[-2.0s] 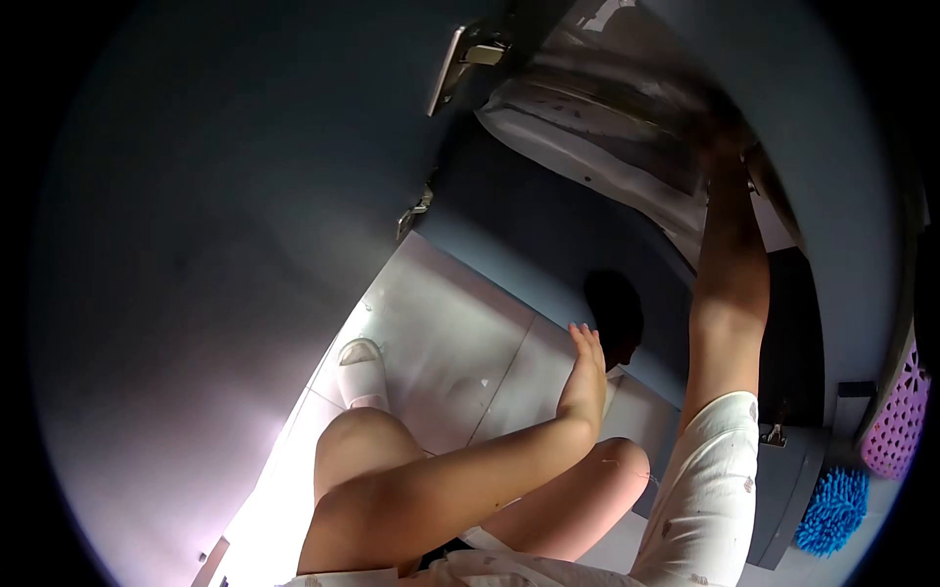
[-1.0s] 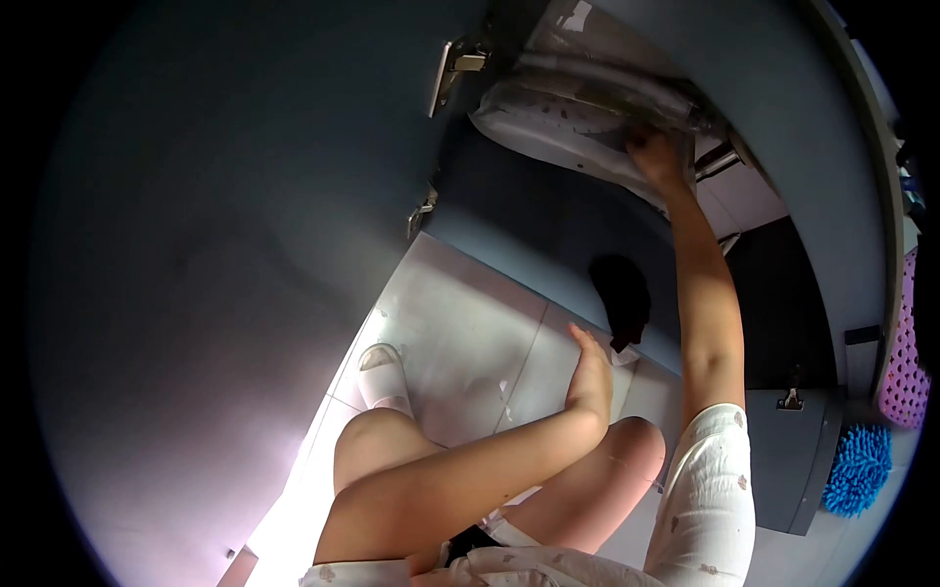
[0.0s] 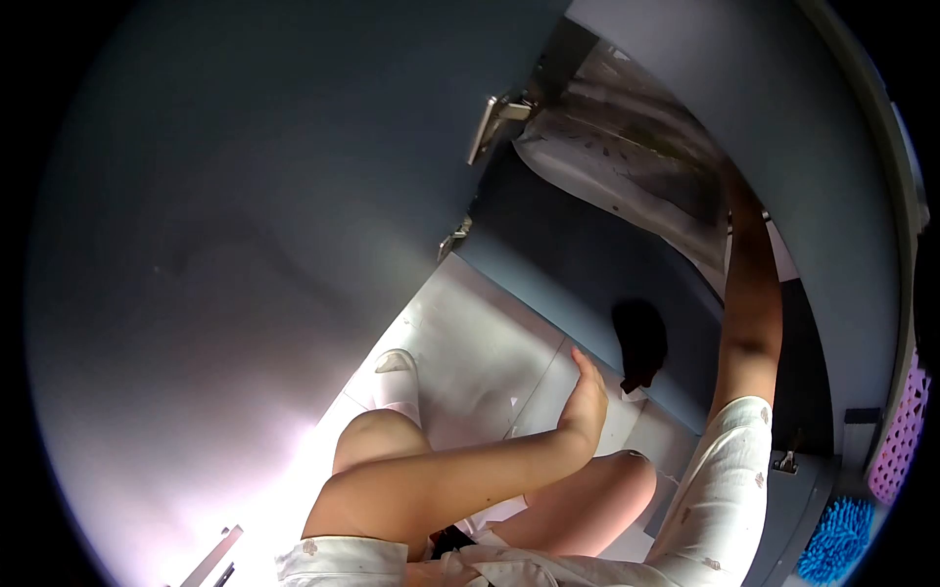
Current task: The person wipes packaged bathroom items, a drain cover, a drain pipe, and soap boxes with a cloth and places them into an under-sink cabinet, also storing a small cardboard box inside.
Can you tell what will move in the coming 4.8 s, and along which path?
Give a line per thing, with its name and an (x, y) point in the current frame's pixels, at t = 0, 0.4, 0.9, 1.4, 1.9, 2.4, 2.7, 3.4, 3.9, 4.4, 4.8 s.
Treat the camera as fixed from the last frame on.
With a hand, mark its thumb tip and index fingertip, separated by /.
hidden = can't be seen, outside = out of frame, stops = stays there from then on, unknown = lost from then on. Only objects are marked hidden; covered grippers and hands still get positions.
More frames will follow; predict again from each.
orange tote bag: hidden hidden (202, 515) (202, 515) (193, 498) (205, 482) (217, 488) (236, 489) stops
beige furry zippered pouch: hidden hidden hidden (173, 524) (173, 524) (173, 524) (173, 524) (159, 510) outside outside (619, 411)
left hand: (567, 413)/(585, 377) (578, 434)/(601, 397) (587, 410)/(590, 382) outside (207, 516)/(193, 522) (234, 520)/(223, 516) (231, 504)/(221, 505) (158, 527)/(149, 525) unknown
right hand: (723, 158)/(730, 152) (716, 172)/(726, 157) (681, 222)/(693, 194) outside (227, 539)/(217, 517) (242, 537)/(252, 509) (251, 535)/(248, 512) (246, 534)/(240, 506) outside (520, 583)/(514, 526) (694, 417)/(683, 392)

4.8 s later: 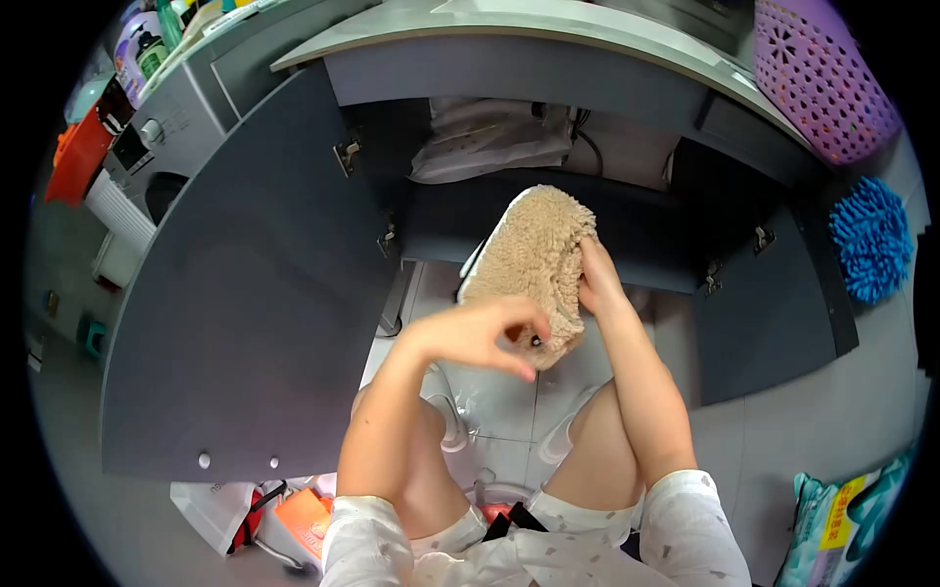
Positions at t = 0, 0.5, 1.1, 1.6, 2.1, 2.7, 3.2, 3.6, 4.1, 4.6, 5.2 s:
beige furry zippered pouch: (529, 269) (528, 239) (493, 207) (501, 187) (461, 131) (451, 130) (451, 128) (454, 123) (454, 123) (454, 123) hidden
left hand: (521, 377)/(541, 339) (520, 218)/(502, 199) (470, 176)/(471, 183) (468, 166)/(476, 170) (467, 181)/(466, 187) (462, 194)/(456, 196) (460, 193)/(462, 199) (448, 210)/(461, 218) (423, 267)/(435, 257) (328, 530)/(333, 511) (327, 551)/(309, 558)
right hand: (573, 229)/(558, 223) (587, 195)/(597, 175) (512, 308)/(502, 298) (532, 206)/(522, 205) (489, 99)/(492, 98) (433, 131)/(423, 123) (425, 150)/(409, 132) (431, 177)/(418, 162) (441, 283)/(430, 260) (338, 547)/(332, 529) (363, 512)/(362, 498)

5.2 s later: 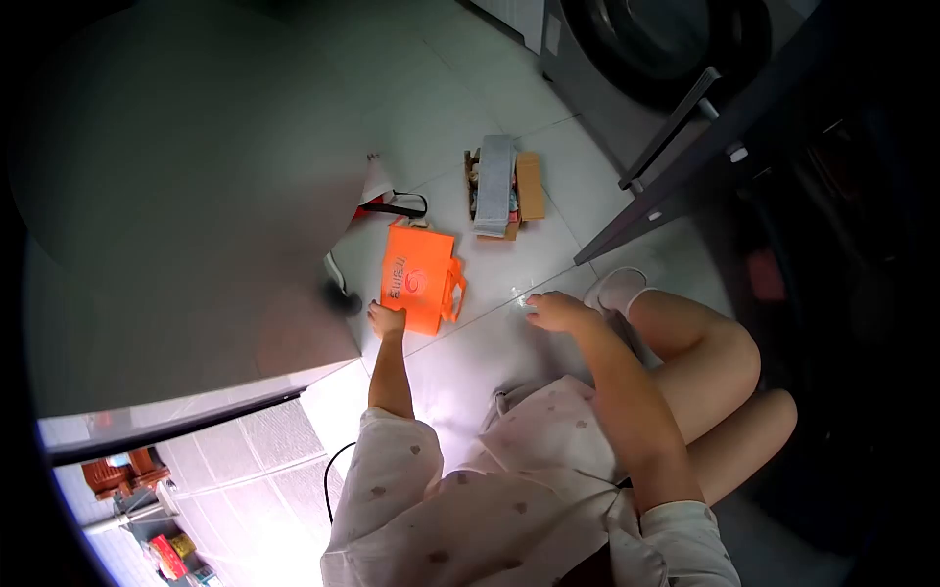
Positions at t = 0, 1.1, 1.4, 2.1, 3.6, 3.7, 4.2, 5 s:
orange tote bag: (419, 277) (402, 349) stops
small cardboard box: (504, 191) (504, 191) (500, 195) (487, 249) stops
stack of grey pads: (495, 185) (495, 185) (495, 185) (486, 243) (537, 356) (530, 361) (557, 373) (409, 357)
left hand: (399, 308)/(370, 299) (446, 249)/(435, 251) (480, 240)/(476, 239) (487, 277)/(464, 245) (473, 333)/(455, 300) (458, 341)/(466, 305) (524, 339)/(475, 291) (384, 367)/(367, 353)
right hand: (526, 319)/(531, 305) (528, 319)/(531, 308) (534, 318)/(536, 306) (523, 320)/(525, 311) (490, 274)/(477, 259) (506, 255)/(480, 251) (479, 276)/(471, 268) (532, 263)/(528, 258)

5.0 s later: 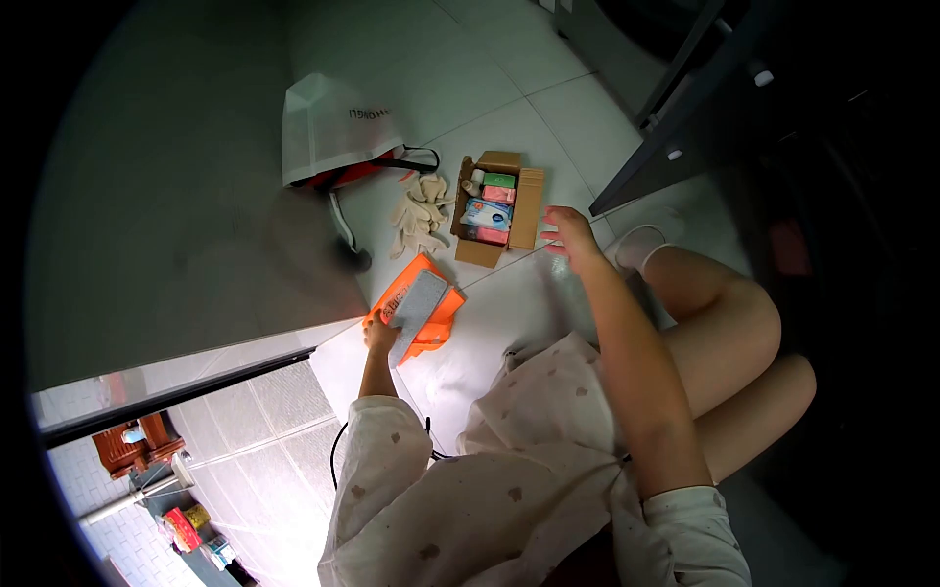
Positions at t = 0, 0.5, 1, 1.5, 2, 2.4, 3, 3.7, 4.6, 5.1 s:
small cardboard box: (496, 207) (498, 207) (499, 250) (504, 254) (510, 258) (500, 258) stops
stack of grey pads: (416, 311) (436, 258) stops
blue and white soap packet: (488, 216) (488, 216) (488, 216) (522, 240) (523, 218) (408, 308) (404, 301) (372, 315) (385, 324) (385, 324)
pink soap box: (498, 194) (498, 194) (498, 194) (518, 228) (517, 205) (417, 293) (416, 292) (410, 297) stops
green soap box: (499, 181) (499, 181) (499, 181) (505, 226) (491, 213) hidden hidden (394, 310) stops
pink soap box: (491, 235) (491, 235) (491, 235) (491, 235) (491, 235) (491, 235) (491, 235) (491, 235) (513, 275) (450, 289)
left hand: (394, 325)/(377, 310) (488, 219)/(486, 201) (491, 265)/(492, 257) (496, 269)/(499, 224) (495, 259)/(473, 207) (405, 313)/(395, 292) (397, 303)/(392, 293) (371, 311)/(354, 310) (506, 292)/(498, 279) (449, 303)/(440, 283)
right hand: (545, 213)/(541, 208) (535, 230)/(533, 228) (537, 234)/(537, 234) (534, 239)/(537, 237) (543, 242)/(547, 242) (534, 248)/(537, 246) (530, 252)/(538, 250) (532, 257)/(538, 254) (539, 262)/(543, 257) (538, 271)/(543, 263)

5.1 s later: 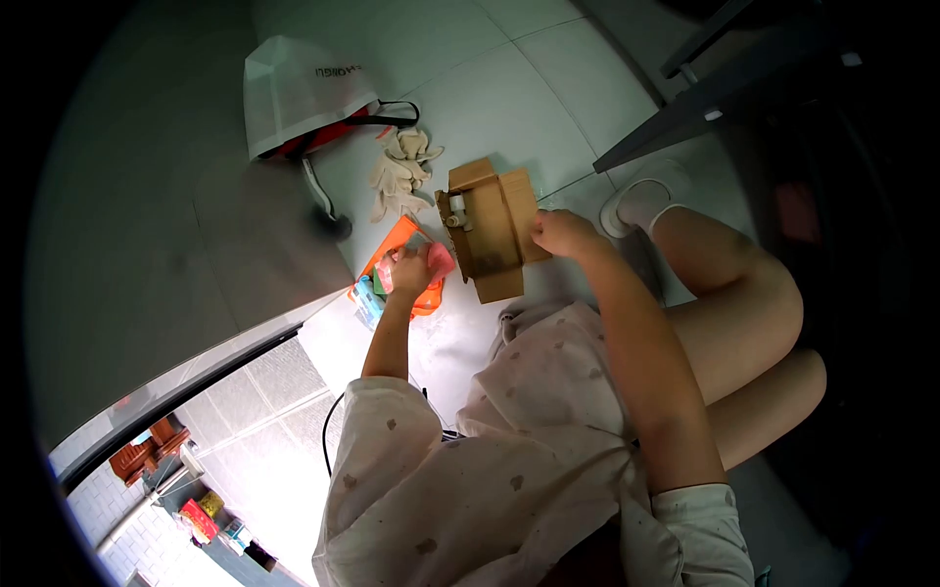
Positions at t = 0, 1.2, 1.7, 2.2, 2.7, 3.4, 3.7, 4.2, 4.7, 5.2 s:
small cardboard box: (491, 229) (488, 232) (496, 229) (493, 229) (489, 228) (433, 162) (492, 184) (407, 178) (854, 486) (898, 319)
white plastic drain pipe fitting: (458, 213) (458, 213) (466, 210) (474, 207) (394, 242) (396, 244) (397, 244) hidden hidden hidden
left hand: (436, 270)/(426, 249) (410, 305)/(400, 304) (464, 215)/(460, 209) (448, 226)/(439, 216) (391, 253)/(374, 239) (412, 200)/(432, 183) (456, 203)/(477, 203) (354, 218)/(380, 199) outside/(781, 505) (897, 303)/(911, 274)
right hand: (534, 237)/(538, 228) (529, 242)/(532, 234) (531, 236)/(534, 225) (536, 233)/(539, 223) (536, 241)/(539, 231) (578, 183)/(580, 187) (565, 191)/(568, 189) (539, 248)/(537, 241) (828, 547)/(879, 410) (877, 339)/(893, 340)

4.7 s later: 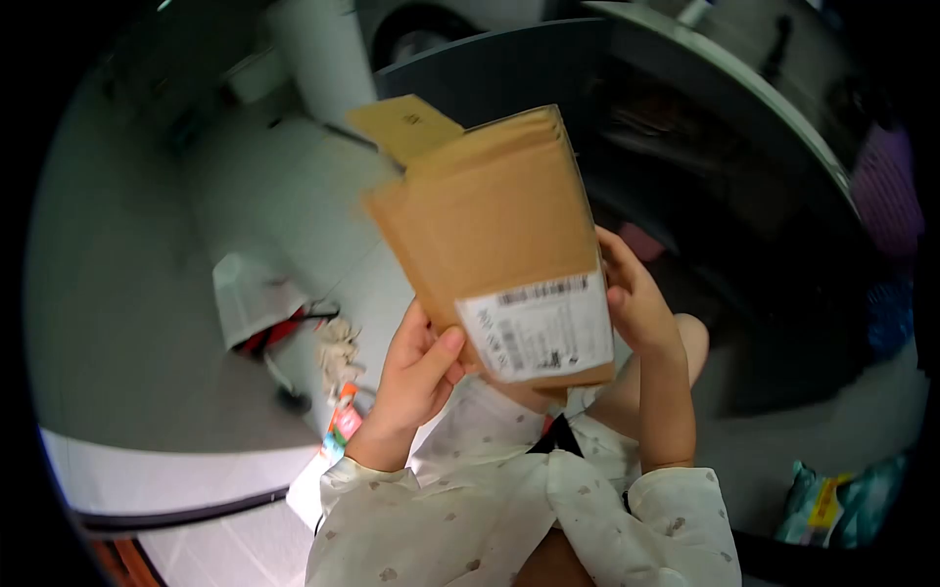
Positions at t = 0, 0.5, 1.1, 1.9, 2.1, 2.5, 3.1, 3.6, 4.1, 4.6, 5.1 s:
small cardboard box: (499, 249) (684, 194) (664, 158) (685, 208) (684, 209) (687, 219) (657, 250) (666, 220) (617, 174) (610, 166) (609, 154)
left hand: (438, 332)/(451, 287) (658, 188)/(654, 161) (650, 195)/(649, 188) (649, 186)/(645, 166) (643, 188)/(639, 167) (650, 199)/(642, 180) (641, 215)/(649, 214) (657, 193)/(658, 182) (614, 199)/(607, 181) (603, 189)/(598, 165) (607, 180)/(594, 153)
right hand: (606, 294)/(577, 230) (677, 225)/(716, 210) (705, 220)/(712, 208) (717, 244)/(724, 234) (716, 242)/(722, 233) (719, 246)/(726, 241) (694, 244)/(707, 226) (704, 222)/(704, 223) (655, 182)/(655, 182) (638, 158)/(649, 156) (617, 178)/(636, 160)

